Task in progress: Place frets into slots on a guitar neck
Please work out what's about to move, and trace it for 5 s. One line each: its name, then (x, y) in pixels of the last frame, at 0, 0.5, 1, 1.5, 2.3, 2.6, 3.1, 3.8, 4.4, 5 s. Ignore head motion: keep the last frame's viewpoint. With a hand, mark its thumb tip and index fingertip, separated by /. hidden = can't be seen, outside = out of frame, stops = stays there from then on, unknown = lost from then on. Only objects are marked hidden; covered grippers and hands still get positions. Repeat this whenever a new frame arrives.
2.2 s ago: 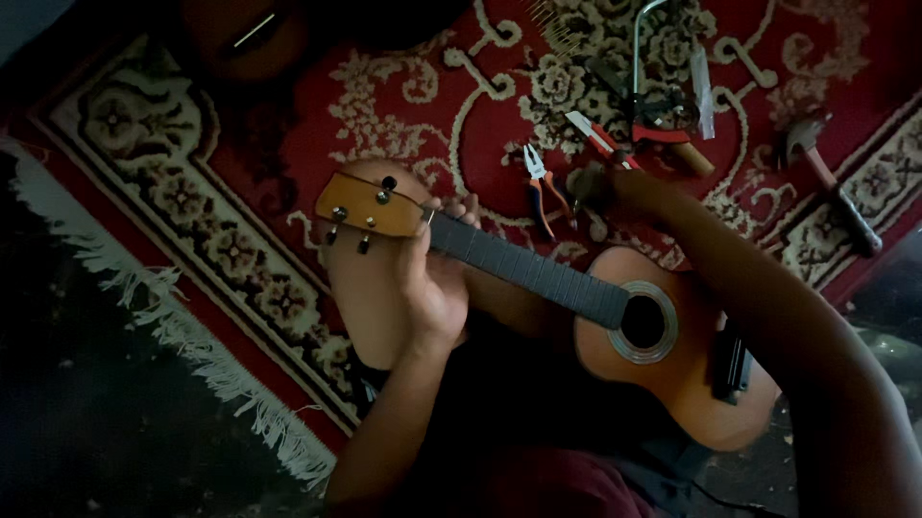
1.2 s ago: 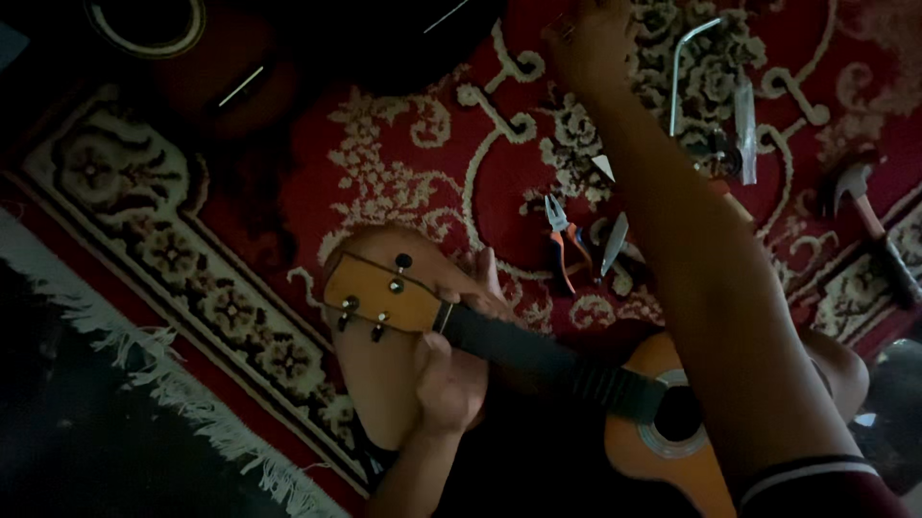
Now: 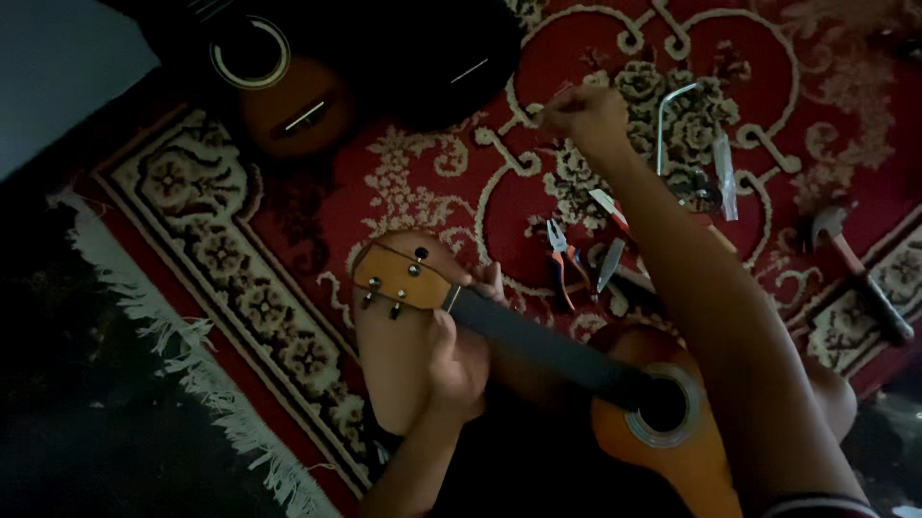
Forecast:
small orange guitar (ukulele): (605, 376) (613, 414) (615, 430) (612, 432) (613, 426) (612, 423) (608, 419) (605, 418) stops
thin brass fret wire: (546, 109) (503, 331) (467, 345) (467, 353) (471, 342) stops
left hand: (439, 312)/(471, 282) (490, 386)/(483, 376) (457, 362)/(450, 348) (458, 362)/(450, 349) (468, 358)/(455, 332) (468, 346)/(453, 330) (481, 342)/(465, 311) (470, 327)/(460, 309) (476, 345)/(457, 310) (467, 332)/(462, 310)
right hand: (542, 111)/(539, 119) (503, 318)/(504, 302) (491, 343)/(485, 325) (464, 381)/(470, 345) (469, 374)/(471, 337) (472, 362)/(485, 329) (476, 358)/(485, 326) (469, 361)/(485, 327) stops

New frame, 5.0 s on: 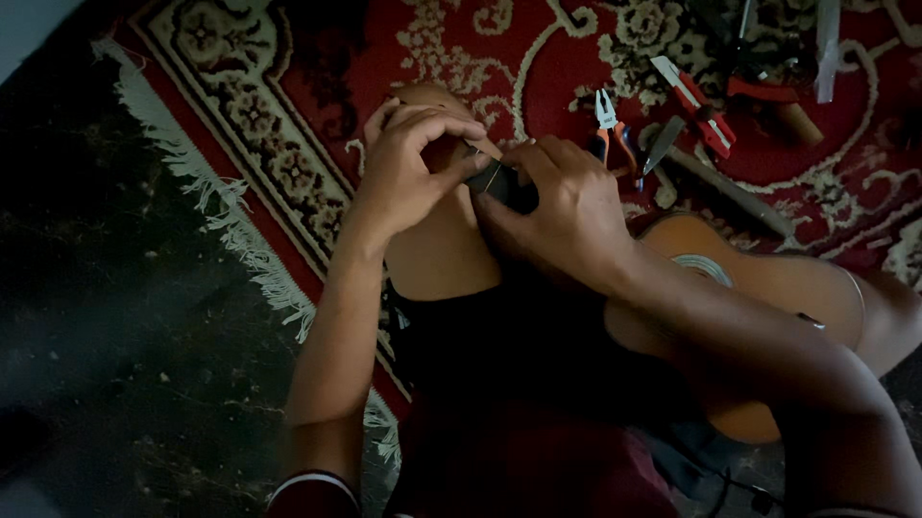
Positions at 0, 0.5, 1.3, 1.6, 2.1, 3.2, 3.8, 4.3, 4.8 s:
left hand: (486, 161)/(483, 139) (492, 178)/(483, 139) (486, 183)/(478, 157) (488, 183)/(481, 163) (471, 198)/(479, 213) (493, 172)/(485, 187) stops
right hand: (484, 188)/(505, 154) (487, 190)/(506, 160) (489, 193)/(509, 156) (493, 193)/(509, 154) (492, 194)/(506, 164) (501, 159)/(504, 157) (504, 142)/(495, 152) (503, 159)/(500, 157) (496, 155)/(501, 156)

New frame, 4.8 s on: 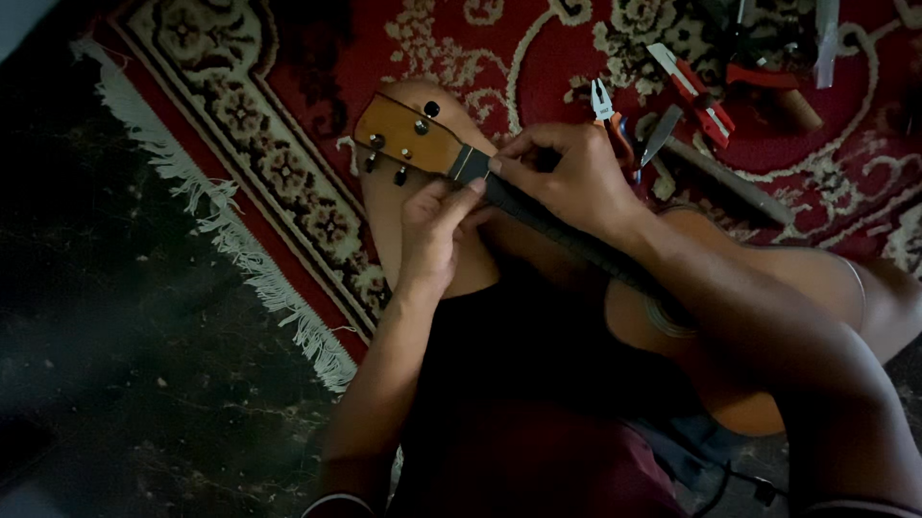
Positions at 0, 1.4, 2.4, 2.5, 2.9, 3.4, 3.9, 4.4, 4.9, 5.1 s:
wooden-handled cross-peen hammer: (674, 144) (674, 144) (674, 144) (674, 144) (676, 142) (678, 140) (677, 109) (637, 55) (528, 144) (513, 150)
left hand: (486, 175)/(480, 189) (504, 159)/(485, 189) (504, 159)/(484, 185) (502, 158)/(493, 183) (486, 169)/(487, 157) (486, 170)/(490, 173) (484, 169)/(492, 163) (471, 172)/(470, 184) (480, 175)/(481, 168) (479, 174)/(481, 169)
right hand: (491, 154)/(496, 154) (481, 189)/(496, 157) (480, 189)/(495, 154) (472, 190)/(494, 156) (539, 154)/(535, 123) (678, 166)/(722, 140) (676, 115)/(696, 115) (623, 82)/(661, 100) (528, 180)/(562, 175) (516, 179)/(550, 170)

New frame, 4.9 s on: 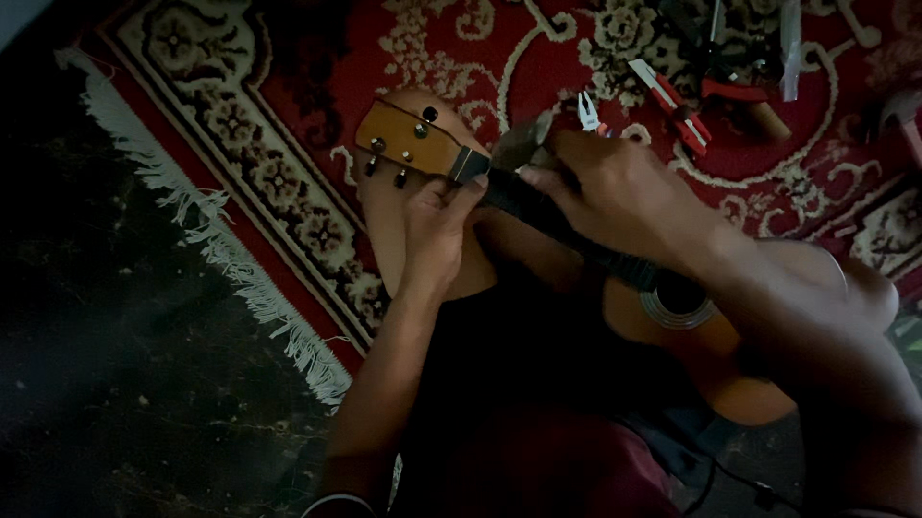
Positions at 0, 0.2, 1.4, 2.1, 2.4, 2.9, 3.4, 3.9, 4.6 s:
wooden-handled cross-peen hammer: (533, 147) (519, 152) (498, 83) stops
left hand: (480, 180)/(480, 174) (479, 180)/(480, 175) (482, 184)/(482, 172) (470, 198)/(478, 202) (472, 200)/(473, 194) (478, 208)/(472, 196) (479, 213)/(476, 197) (476, 207)/(474, 197) (479, 181)/(478, 196)
right hand: (530, 183)/(561, 178) (518, 182)/(549, 174) (498, 154)/(516, 133) (491, 152)/(525, 137) (494, 154)/(525, 137) (496, 156)/(521, 136) (501, 154)/(524, 140) (498, 152)/(518, 139) (496, 152)/(530, 137)

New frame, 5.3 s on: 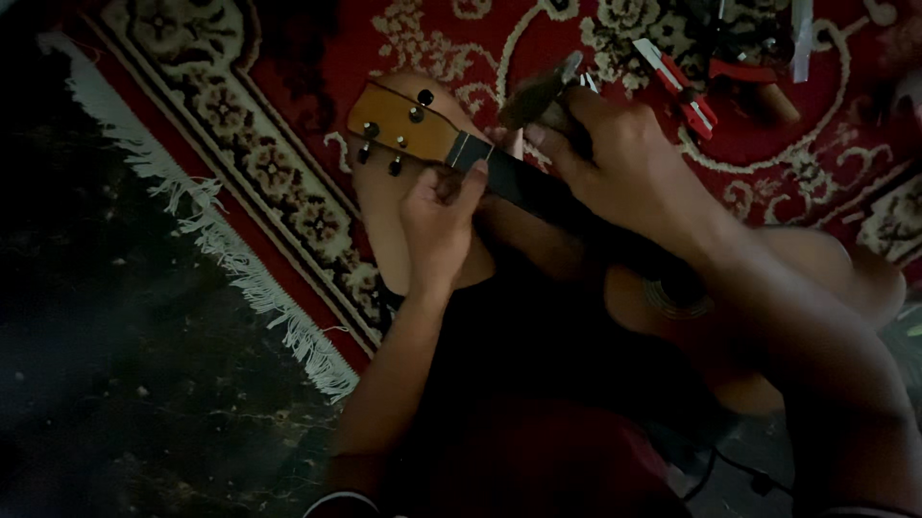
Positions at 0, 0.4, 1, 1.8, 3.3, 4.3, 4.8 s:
wooden-handled cross-peen hammer: (546, 104) (498, 74) (490, 74) (490, 76) (515, 132) (521, 128) (516, 141)
left hand: (478, 167)/(478, 170) (476, 172)/(474, 186) (474, 168)/(479, 168) (479, 168)/(480, 160) (477, 163)/(473, 173) (465, 164)/(467, 132) (458, 178)/(478, 139)
right hand: (535, 135)/(571, 149) (503, 130)/(518, 119) (500, 136)/(510, 116) (506, 127)/(519, 115) (518, 164)/(553, 161) (516, 162)/(543, 155) (509, 178)/(528, 155)

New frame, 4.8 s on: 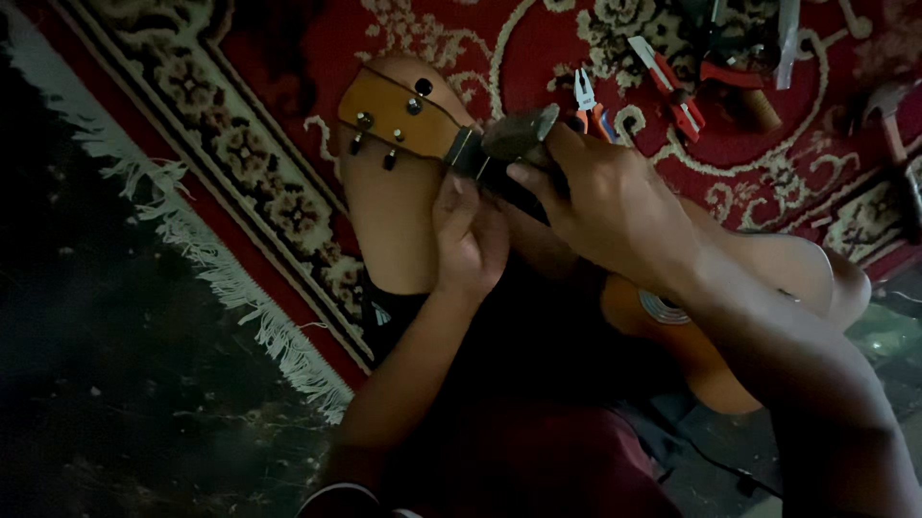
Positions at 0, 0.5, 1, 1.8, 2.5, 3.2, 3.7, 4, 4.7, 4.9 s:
wooden-handled cross-peen hammer: (526, 140) (513, 149) (510, 160) (512, 168) (526, 142) (522, 139) (524, 137) (527, 133) (528, 150) (523, 155)
left hand: (462, 176)/(484, 135) (466, 174)/(478, 135) (468, 175)/(473, 137) (468, 176)/(477, 142) (469, 175)/(476, 141) (465, 176)/(474, 139) (479, 171)/(478, 150) (480, 172)/(481, 148) (437, 169)/(474, 141) (453, 147)/(484, 124)
right hand: (518, 179)/(537, 154) (510, 186)/(530, 167) (507, 199)/(535, 182) (504, 206)/(540, 194) (516, 180)/(542, 175) (512, 179)/(544, 166) (517, 174)/(541, 156) (517, 170)/(543, 160) (518, 188)/(550, 166) (516, 193)/(561, 184)

